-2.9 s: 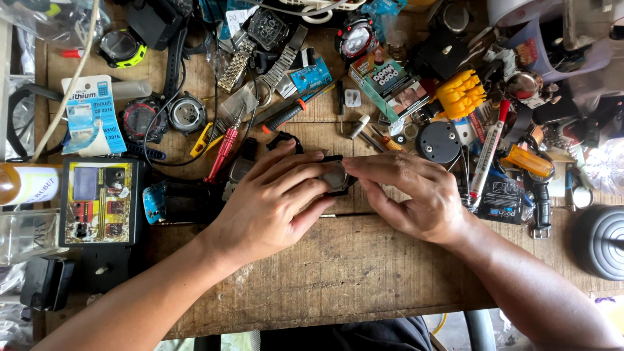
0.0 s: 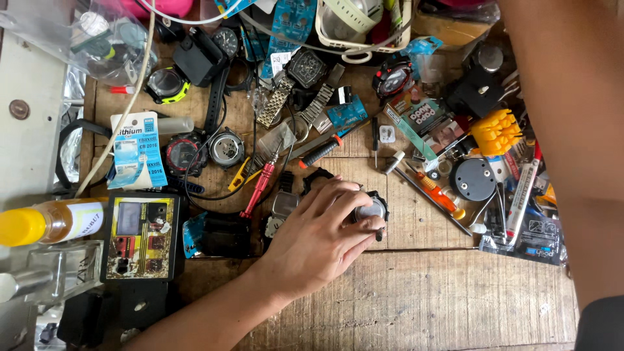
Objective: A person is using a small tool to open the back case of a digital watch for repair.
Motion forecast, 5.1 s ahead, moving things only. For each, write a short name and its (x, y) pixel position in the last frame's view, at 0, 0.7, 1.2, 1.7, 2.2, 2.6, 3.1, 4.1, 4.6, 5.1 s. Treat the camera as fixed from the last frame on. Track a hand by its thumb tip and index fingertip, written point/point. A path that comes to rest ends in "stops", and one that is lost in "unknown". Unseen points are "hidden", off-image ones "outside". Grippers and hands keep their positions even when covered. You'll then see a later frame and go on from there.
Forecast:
left hand: (375, 240)/(370, 228) (374, 242)/(371, 230) (381, 248)/(377, 236) (377, 251)/(374, 236) (361, 250)/(381, 231) stops

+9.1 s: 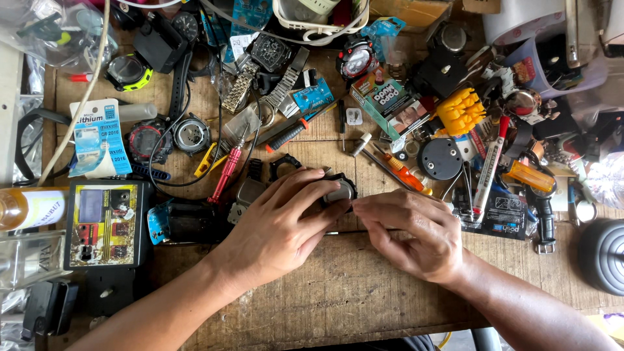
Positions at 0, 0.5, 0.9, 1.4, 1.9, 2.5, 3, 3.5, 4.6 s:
small dark pin tool: hidden hidden hidden hidden hidden (360, 205) (349, 215) hidden hidden
right hand: (364, 218)/(363, 213) (365, 218)/(366, 211) (363, 227)/(362, 217) (366, 216)/(364, 211) (370, 214)/(367, 207) (370, 210)/(368, 199) (357, 220)/(359, 209) (351, 225)/(352, 212) (347, 239)/(346, 227)

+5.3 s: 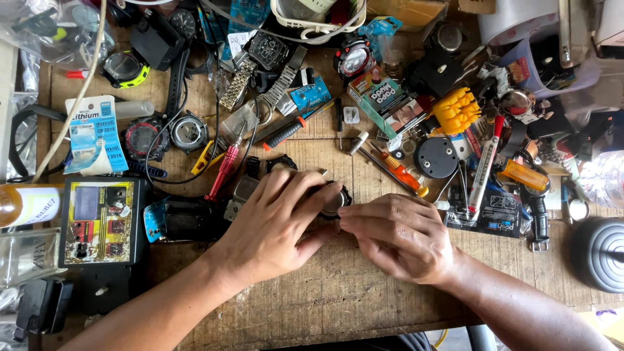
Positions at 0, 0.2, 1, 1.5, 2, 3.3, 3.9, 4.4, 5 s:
left hand: (332, 234)/(335, 188) (329, 230)/(335, 187) (329, 234)/(330, 184) (333, 233)/(331, 183) (335, 230)/(330, 180) (335, 231)/(332, 184) (336, 228)/(337, 197) stops
right hand: (357, 232)/(347, 222) (348, 237)/(343, 227) (352, 231)/(344, 222) (355, 224)/(351, 214) (356, 221)/(352, 213) (364, 215)/(355, 209) (362, 216)/(356, 208) stops

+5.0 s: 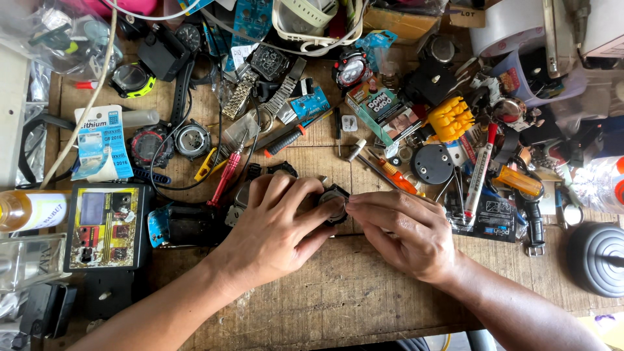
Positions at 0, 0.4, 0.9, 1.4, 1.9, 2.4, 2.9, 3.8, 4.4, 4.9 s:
small dark pin tool: hidden hidden hidden hidden hidden (353, 199) (360, 207) (343, 221) hidden hidden
right hand: (357, 217)/(352, 210) (356, 217)/(353, 208) (357, 216)/(351, 207) (359, 215)/(353, 206) (362, 213)/(355, 205) (366, 206)/(362, 195) (365, 213)/(370, 198) (344, 229)/(354, 214) (348, 228)/(343, 223) (351, 233)/(344, 225)

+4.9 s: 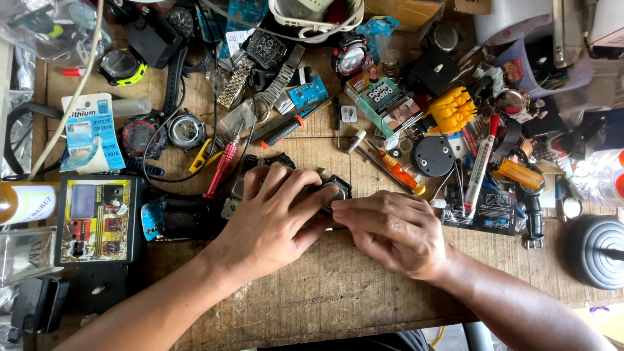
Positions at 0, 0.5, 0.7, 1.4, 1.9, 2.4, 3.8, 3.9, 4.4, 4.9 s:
right hand: (350, 226)/(343, 218) (345, 230)/(346, 219) (345, 230)/(341, 221) (349, 232)/(342, 221) (355, 227)/(351, 216) (356, 222)/(351, 214) (365, 204)/(367, 194) (370, 202)/(372, 190) (361, 209)/(365, 193) (362, 217)/(356, 206)

